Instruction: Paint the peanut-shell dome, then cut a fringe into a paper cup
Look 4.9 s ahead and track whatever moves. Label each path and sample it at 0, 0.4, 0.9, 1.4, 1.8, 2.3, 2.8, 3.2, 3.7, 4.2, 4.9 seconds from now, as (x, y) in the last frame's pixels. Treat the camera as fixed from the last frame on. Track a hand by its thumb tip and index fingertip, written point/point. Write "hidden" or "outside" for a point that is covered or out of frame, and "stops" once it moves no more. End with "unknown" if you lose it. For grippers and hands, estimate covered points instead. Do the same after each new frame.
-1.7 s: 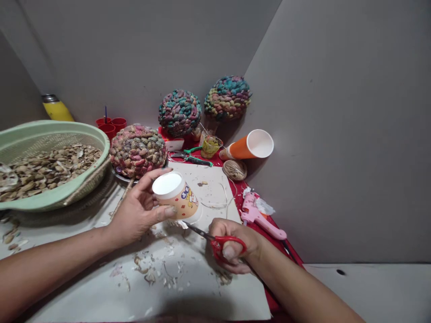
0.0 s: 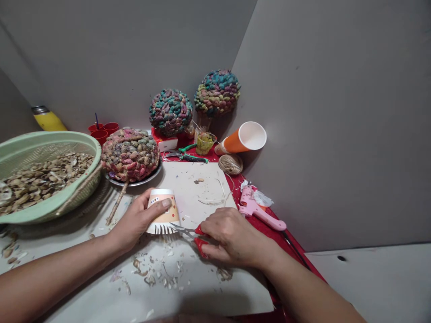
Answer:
small patterned paper cup: (164, 211) (164, 212) (162, 204) (165, 198) (164, 198) (169, 197) (169, 199) (170, 200) (171, 198) (168, 203) (171, 206)
red-handled scissors: (197, 234) (195, 235) (210, 228) (210, 216) (208, 212) (221, 225) (224, 223) (222, 222) (226, 222) (226, 231) (216, 240)
left hand: (176, 200)/(171, 200) (175, 200)/(171, 200) (169, 193)/(166, 190) (168, 192)/(163, 180) (165, 189)/(163, 184) (164, 198)/(164, 188) (170, 218)/(168, 187) (169, 217)/(169, 187) (163, 202)/(161, 184) (160, 202)/(158, 185) (164, 201)/(164, 185)
right hand: (198, 238)/(210, 244) (196, 238)/(208, 243) (199, 231)/(216, 239) (195, 221)/(216, 223) (197, 220)/(217, 223) (212, 235)/(225, 233) (213, 238)/(229, 232) (212, 241)/(228, 234) (222, 244)/(232, 236) (229, 264)/(244, 244) (215, 273)/(239, 245)

